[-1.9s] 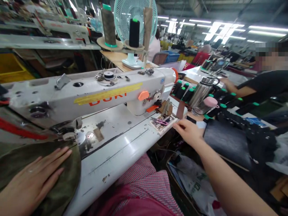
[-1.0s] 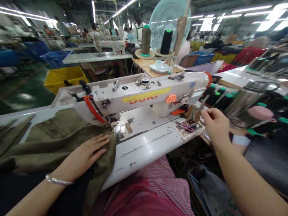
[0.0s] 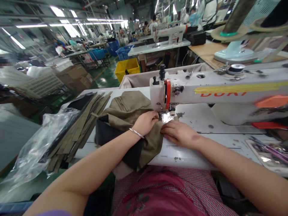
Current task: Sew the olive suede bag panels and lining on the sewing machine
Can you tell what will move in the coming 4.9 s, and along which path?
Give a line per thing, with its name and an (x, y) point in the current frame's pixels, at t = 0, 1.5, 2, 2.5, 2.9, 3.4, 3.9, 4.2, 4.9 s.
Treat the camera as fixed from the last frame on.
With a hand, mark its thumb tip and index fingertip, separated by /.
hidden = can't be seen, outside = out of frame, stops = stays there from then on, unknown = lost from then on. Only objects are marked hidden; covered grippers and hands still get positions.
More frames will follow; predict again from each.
olive suede bag panel with black lining: (128, 129) (132, 121) (132, 120) (132, 120) (131, 120) (130, 120) (127, 142) (127, 142) (127, 151)
left hand: (157, 120)/(159, 119) (158, 121)/(160, 120) (159, 121)/(161, 120) (158, 120)/(160, 119) (158, 119)/(160, 119) (156, 119)/(160, 118) (128, 147)/(130, 135) (100, 143)/(94, 132) (98, 133)/(100, 133)
right hand: (167, 136)/(163, 135) (168, 125)/(165, 123) (169, 126)/(164, 122) (168, 125)/(164, 122) (169, 124)/(165, 121) (170, 123)/(166, 122) (158, 151)/(151, 145) (157, 153)/(150, 145) (158, 155)/(154, 149)

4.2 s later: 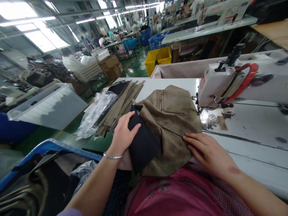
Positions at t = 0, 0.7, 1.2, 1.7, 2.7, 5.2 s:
olive suede bag panel with black lining: (164, 129) (162, 137) (162, 136) (164, 135) (163, 136) (175, 149)
short narrow olive suede strip: (174, 132) (176, 138) (174, 138) (174, 138) (174, 138) (213, 163)
left hand: (139, 123)/(135, 112) (136, 114)/(136, 116) (130, 115)/(133, 113) (128, 115)/(132, 112) (122, 122)/(133, 122) (145, 160)/(151, 156)
right hand: (192, 148)/(185, 138) (193, 150)/(188, 143) (195, 154)/(191, 146) (198, 154)/(193, 146) (196, 154)/(193, 146) (244, 155)/(224, 141)

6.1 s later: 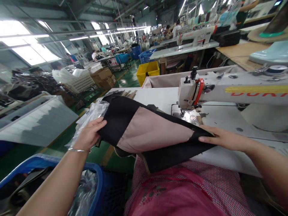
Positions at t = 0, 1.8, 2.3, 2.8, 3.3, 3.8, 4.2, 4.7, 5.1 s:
olive suede bag panel with black lining: (153, 132) (234, 158) (203, 148) (217, 147) (211, 142) (209, 157) (222, 154) (216, 148) (202, 142)
short narrow olive suede strip: hidden hidden hidden hidden hidden hidden (217, 119) (222, 118) (224, 119)
left hand: (107, 123)/(111, 120) (204, 133)/(207, 130) (164, 132)/(165, 131) (189, 152)/(187, 129) (206, 193)/(212, 165) (190, 193)/(189, 189) (190, 150)/(195, 140) (189, 144)/(187, 128) (124, 113)/(123, 113)
right hand: (200, 139)/(194, 136) (286, 152)/outside unknown

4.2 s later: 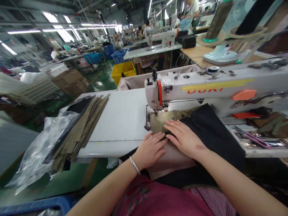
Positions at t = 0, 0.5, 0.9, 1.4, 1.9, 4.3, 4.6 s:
olive suede bag panel with black lining: (189, 147) (185, 142) (175, 138) (177, 139) (178, 141) (198, 128) (197, 130)
short narrow olive suede strip: (185, 114) (187, 112) (191, 113) stops
long olive suede strap: hidden hidden hidden hidden (99, 118) (160, 124) (159, 128)
left hand: (164, 150)/(168, 138) (163, 143)/(161, 128) (95, 123)/(93, 123) (93, 123)/(90, 122) (99, 120)/(97, 120) unknown
right hand: (169, 137)/(165, 127) (171, 140)/(167, 128) (172, 142)/(168, 128) (172, 142)/(169, 128) (173, 140)/(169, 129) (164, 128)/(162, 118) (165, 128)/(162, 119)

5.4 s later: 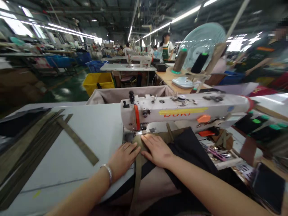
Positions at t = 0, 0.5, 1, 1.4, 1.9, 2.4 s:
olive suede bag panel with black lining: (173, 165) (168, 166) (164, 164) (164, 164) (165, 162) (167, 163)
long olive suede strap: (138, 171) (135, 177) (133, 176) (133, 176) (135, 172) (136, 172)
left hand: (133, 155)/(141, 149) (133, 155)/(139, 148) (132, 152)/(138, 145) stops

